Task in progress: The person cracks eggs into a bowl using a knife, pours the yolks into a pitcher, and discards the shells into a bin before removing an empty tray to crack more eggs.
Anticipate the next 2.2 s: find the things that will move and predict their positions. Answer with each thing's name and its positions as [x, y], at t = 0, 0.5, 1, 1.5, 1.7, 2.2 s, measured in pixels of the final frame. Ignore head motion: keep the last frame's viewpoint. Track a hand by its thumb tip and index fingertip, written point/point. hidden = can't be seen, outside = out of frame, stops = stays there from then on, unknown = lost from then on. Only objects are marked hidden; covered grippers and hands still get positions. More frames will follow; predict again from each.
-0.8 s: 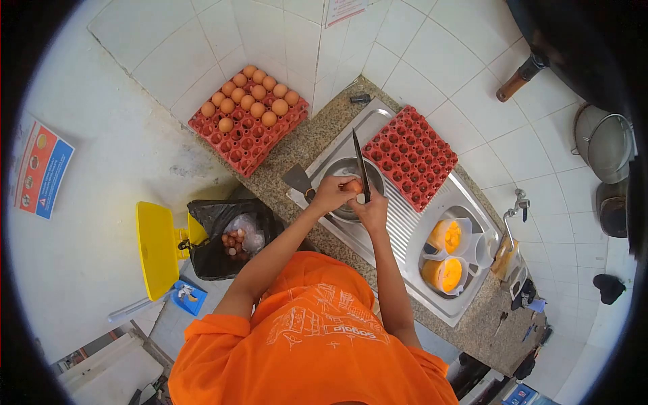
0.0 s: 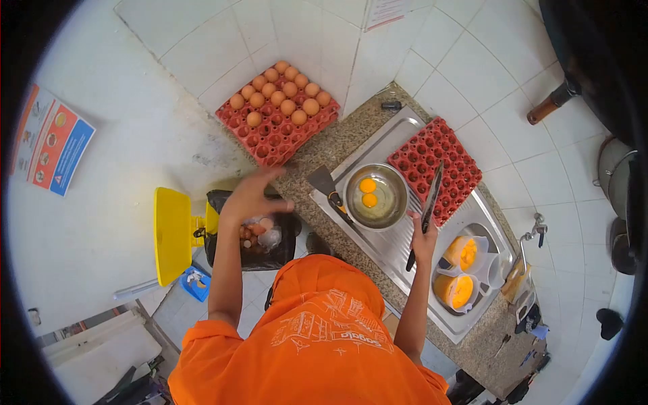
black-handled kitchen knife: [426, 216] [418, 215] [380, 218] [389, 183] [389, 183] [402, 191]
brown egg: [299, 117] [300, 117] [368, 194] [377, 196] [377, 193] [351, 185]
left hand: [288, 204]/[284, 173] [305, 124]/[299, 106] [362, 188]/[370, 188] [377, 198]/[381, 189] [374, 201]/[379, 186] [346, 203]/[357, 180]
right hand: [417, 213]/[416, 209] [409, 216]/[407, 211] [379, 218]/[379, 216] [373, 205]/[384, 190] [375, 203]/[385, 185] [396, 191]/[401, 180]

